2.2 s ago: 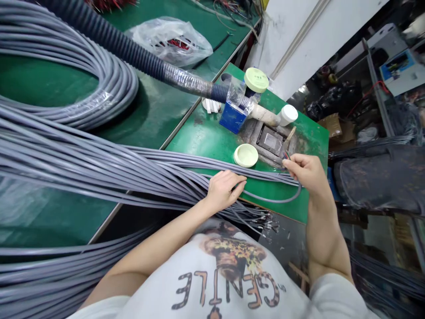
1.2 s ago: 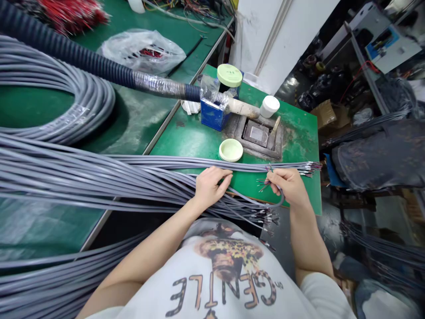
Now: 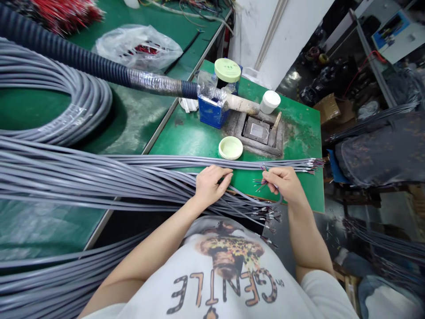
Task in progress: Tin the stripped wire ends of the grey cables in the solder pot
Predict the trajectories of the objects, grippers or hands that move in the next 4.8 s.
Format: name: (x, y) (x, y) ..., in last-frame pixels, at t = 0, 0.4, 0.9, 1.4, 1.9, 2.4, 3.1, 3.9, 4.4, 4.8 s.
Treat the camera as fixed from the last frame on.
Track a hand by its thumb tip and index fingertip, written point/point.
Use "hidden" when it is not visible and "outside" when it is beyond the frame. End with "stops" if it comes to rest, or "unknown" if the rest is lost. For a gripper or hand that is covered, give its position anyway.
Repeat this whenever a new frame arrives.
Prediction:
grey cable with stripped wire ends: (280, 195) (280, 196) (280, 197) (279, 197) (278, 196) (293, 224) (291, 240) hidden hidden hidden
grey cable with stripped wire ends: hidden hidden hidden hidden hidden hidden hidden hidden (285, 212) (274, 210)
left hand: (231, 176)/(233, 174) (231, 176)/(233, 174) (231, 177)/(233, 174) (231, 177)/(234, 174) (232, 177)/(234, 174) (242, 180)/(245, 178) (268, 181)/(270, 175) (276, 170)/(276, 169) (267, 205)/(267, 200) (273, 193)/(269, 194)
right hand: (262, 172)/(266, 187) (264, 171)/(266, 185) (263, 172)/(266, 187) (261, 175)/(268, 191) (257, 179)/(270, 195) (288, 202)/(285, 219) (296, 221)/(285, 230) (283, 212)/(273, 205) (285, 209)/(270, 208) (271, 205)/(259, 209)

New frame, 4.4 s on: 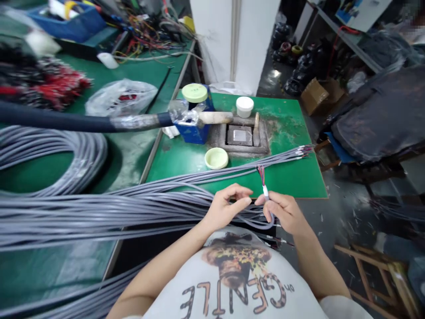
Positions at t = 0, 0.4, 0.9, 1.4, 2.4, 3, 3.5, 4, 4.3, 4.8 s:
grey cable with stripped wire ends: (269, 204) (257, 204) (260, 198) (255, 186) (244, 162) (245, 157) (259, 146) (258, 146) (257, 146) (251, 152)
left hand: (251, 202)/(253, 197) (249, 188)/(249, 190) (244, 180)/(244, 182) (239, 179)/(241, 180) (224, 188)/(226, 186) (226, 189)/(228, 187) stops
right hand: (267, 201)/(256, 204) (255, 201)/(247, 208) (249, 193)/(249, 177) (245, 181)/(239, 179) (215, 151)/(224, 157) (217, 148)/(223, 151) (244, 129)/(249, 132) (244, 130)/(248, 132) (244, 130)/(248, 132) (237, 140)/(246, 148)

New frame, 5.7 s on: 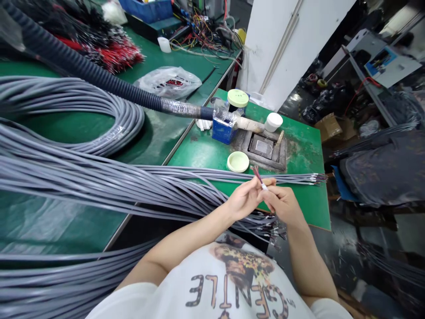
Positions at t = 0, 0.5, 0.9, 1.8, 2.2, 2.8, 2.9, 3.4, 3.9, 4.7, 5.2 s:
grey cable with stripped wire ends: (270, 198) (271, 198) (265, 209) (257, 199) (260, 214) (251, 202) (249, 200) (273, 166) (256, 143) (269, 133) (283, 129)
left hand: (261, 181)/(272, 185) (269, 188)/(272, 189) (265, 196)/(268, 198) (251, 186)/(257, 187) (256, 200)/(260, 207) (246, 188)/(251, 193) (244, 185)/(249, 189) (236, 187)/(242, 182) (216, 194)/(221, 189) (209, 188)/(213, 183) (208, 186)/(212, 181)
right hand: (262, 193)/(262, 207) (265, 179)/(269, 176) (291, 161)/(285, 168) (267, 188)/(263, 185) (255, 181)/(254, 185) (263, 187)/(256, 185) (263, 193)/(253, 189) (266, 166)/(260, 160) (250, 145)/(246, 145) (260, 137)/(257, 137) (276, 131)/(273, 133)

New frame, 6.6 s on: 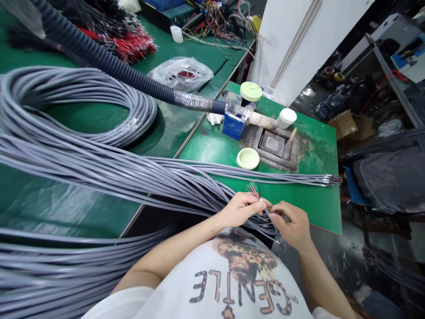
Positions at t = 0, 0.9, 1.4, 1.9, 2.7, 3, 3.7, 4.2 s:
grey cable with stripped wire ends: (271, 216) (272, 216) (276, 204) (275, 206) (282, 192) (298, 174) (292, 160) (303, 170)
left hand: (267, 204)/(263, 218) (255, 194)/(254, 193) (262, 191)/(258, 193) (266, 189)/(264, 186) (270, 182)/(267, 181) (266, 188)/(268, 184) (263, 184)/(266, 182) (261, 186)/(264, 184)
right hand: (270, 215)/(269, 217) (263, 215)/(264, 220) (264, 192)/(264, 196) (264, 191)/(265, 194) (272, 175)/(273, 182) (282, 152)/(287, 159) (280, 146)/(281, 148) (283, 151)/(291, 159)

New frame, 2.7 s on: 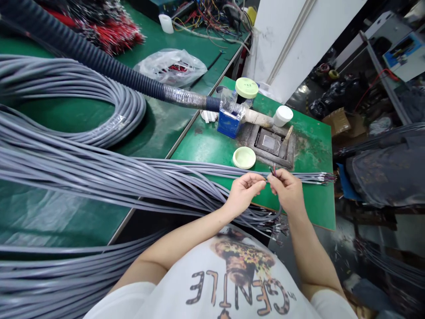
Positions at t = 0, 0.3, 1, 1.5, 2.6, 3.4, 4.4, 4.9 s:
grey cable with stripped wire ends: (279, 193) (295, 174) (290, 160) (301, 172) hidden (330, 204) (305, 166) (305, 166)
grey cable with stripped wire ends: hidden hidden hidden hidden hidden (321, 226) (305, 234) (304, 229)
left hand: (267, 183)/(264, 182) (263, 188)/(265, 184) (260, 184)/(263, 182) (257, 186)/(261, 184) (274, 190)/(274, 184) (289, 200)/(289, 193) (305, 210)/(300, 206) (295, 207)/(294, 203)
right hand: (269, 176)/(270, 182) (279, 151)/(284, 158) (276, 144)/(278, 147) (280, 150)/(288, 159) (299, 240)/(300, 258) (328, 216)/(321, 207) (302, 226)/(293, 218) (303, 219)/(292, 212)

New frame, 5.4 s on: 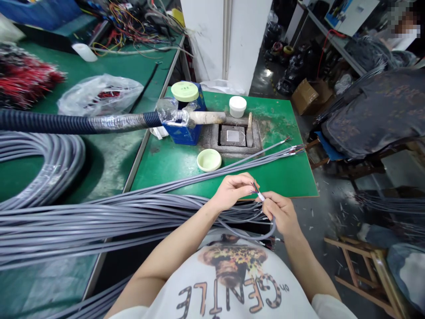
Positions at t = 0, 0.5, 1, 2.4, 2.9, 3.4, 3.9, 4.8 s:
grey cable with stripped wire ends: (268, 208) (266, 204) (270, 200) (256, 188) (244, 181) (241, 168) (242, 165) (262, 147)
left hand: (255, 190)/(255, 189) (256, 188)/(252, 189) (254, 189)/(254, 188) (237, 179)/(238, 180) (224, 173)/(224, 175) (222, 175)/(226, 176) (220, 187)/(224, 185) (214, 187)/(217, 183)
right hand: (265, 200)/(256, 201) (259, 199)/(259, 189) (259, 192)/(259, 191) (244, 184)/(242, 183) (230, 175)/(224, 173) (211, 152)/(217, 157) (208, 154)/(213, 154) (240, 130)/(243, 131)

